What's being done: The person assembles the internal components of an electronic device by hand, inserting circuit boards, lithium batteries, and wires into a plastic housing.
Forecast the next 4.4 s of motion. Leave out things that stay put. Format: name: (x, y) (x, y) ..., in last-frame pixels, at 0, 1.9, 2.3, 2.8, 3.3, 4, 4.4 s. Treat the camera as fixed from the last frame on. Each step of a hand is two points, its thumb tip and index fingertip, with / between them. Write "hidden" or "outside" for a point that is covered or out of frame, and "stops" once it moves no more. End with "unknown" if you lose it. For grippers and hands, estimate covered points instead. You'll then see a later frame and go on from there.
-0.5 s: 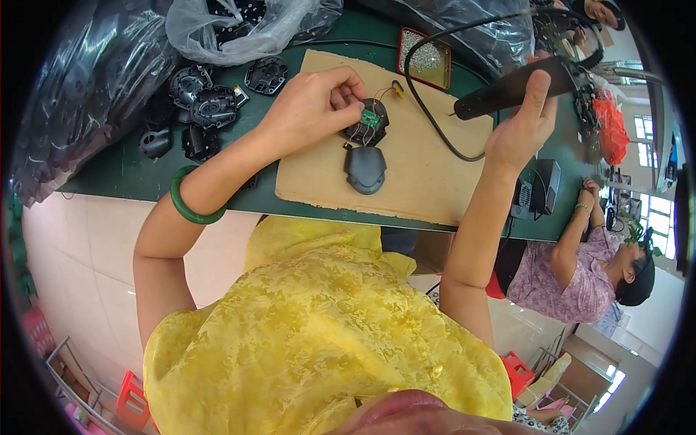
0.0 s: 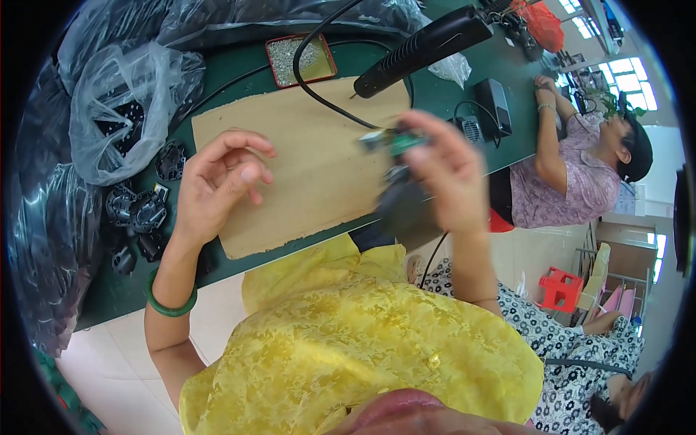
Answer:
black housing with wired circuit board and battery: hidden (315, 168) (300, 165) (297, 175) stops
left hand: (261, 168)/(266, 146) (296, 190)/(303, 159) (284, 182)/(280, 156) (273, 210)/(272, 189) (176, 182)/(169, 166) (123, 104)/(119, 101) (122, 128)/(115, 119)
right hand: (416, 148)/(411, 111) (334, 198)/(308, 143) (309, 172)/(300, 129) (328, 138)/(322, 122) (334, 166)/(330, 158) (325, 175)/(321, 166) (326, 172)/(324, 163)

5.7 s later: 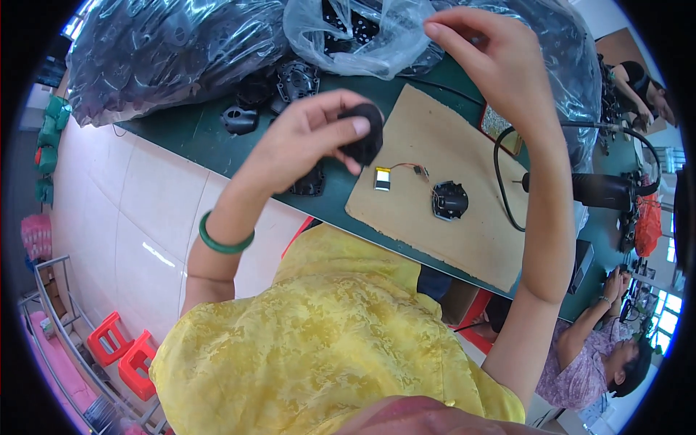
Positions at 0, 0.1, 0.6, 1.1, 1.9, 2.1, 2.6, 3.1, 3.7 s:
black housing with wired circuit board and battery: (449, 200) (449, 200) (449, 200) (459, 194) (474, 171) (477, 171) (581, 240) (587, 120) hidden
round black plastic cover: (362, 133) (357, 150) (337, 144) (434, 127) (449, 131) (450, 128) (431, 160) (419, 168) (429, 181)
left hand: (367, 127)/(377, 116) (363, 147)/(375, 138) (338, 139)/(346, 125) (441, 122)/(444, 113) (459, 121)/(461, 120) (460, 116)/(462, 115) (439, 150)/(440, 146) (422, 162)/(424, 153) (434, 174)/(437, 166)
right hand: (437, 32)/(434, 23) (408, 17)/(412, 20) (428, 179)/(433, 163) (468, 199)/(473, 186) (499, 187)/(504, 163) (496, 188)/(504, 165) (609, 237)/(611, 226) (585, 126)/(592, 116) (647, 195)/(637, 181)

